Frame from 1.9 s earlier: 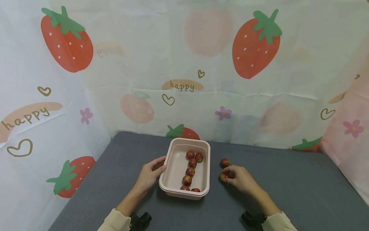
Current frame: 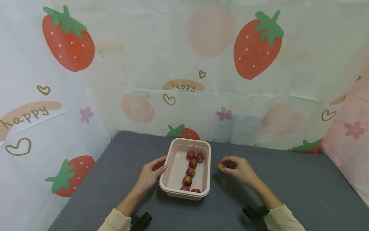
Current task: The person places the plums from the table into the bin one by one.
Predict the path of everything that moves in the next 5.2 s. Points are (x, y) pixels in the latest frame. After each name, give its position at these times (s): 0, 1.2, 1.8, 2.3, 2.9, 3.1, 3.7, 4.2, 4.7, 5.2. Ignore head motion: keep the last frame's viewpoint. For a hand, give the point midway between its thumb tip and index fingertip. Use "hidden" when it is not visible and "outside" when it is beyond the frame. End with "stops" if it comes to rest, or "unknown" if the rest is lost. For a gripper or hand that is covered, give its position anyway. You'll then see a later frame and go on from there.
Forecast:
red-yellow plum: (221, 167) (199, 152) (188, 153) (187, 156) (186, 159) (183, 169) stops
right hand: (216, 163) (195, 148) (185, 149) (182, 153) (182, 156) (182, 155) (198, 145) (215, 151) (219, 158) (219, 159)

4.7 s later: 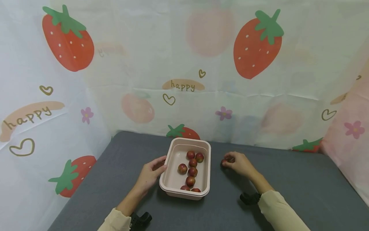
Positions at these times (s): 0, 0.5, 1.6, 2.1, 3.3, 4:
dark red plum: (226, 162) (226, 163) (225, 163) (225, 162) (225, 161) (220, 152)
right hand: (219, 157) (219, 159) (219, 159) (218, 159) (218, 157) (214, 149)

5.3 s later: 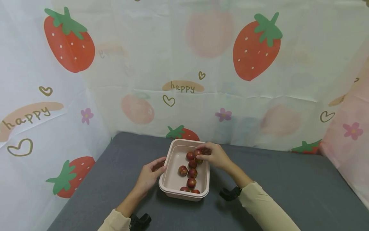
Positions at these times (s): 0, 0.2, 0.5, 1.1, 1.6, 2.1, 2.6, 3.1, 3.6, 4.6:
dark red plum: (198, 153) (197, 153) (193, 153) (192, 154) (190, 156) (178, 163) stops
right hand: (193, 150) (192, 150) (190, 150) (188, 151) (185, 153) (187, 152) (196, 150) (209, 151) (213, 154) (223, 159)

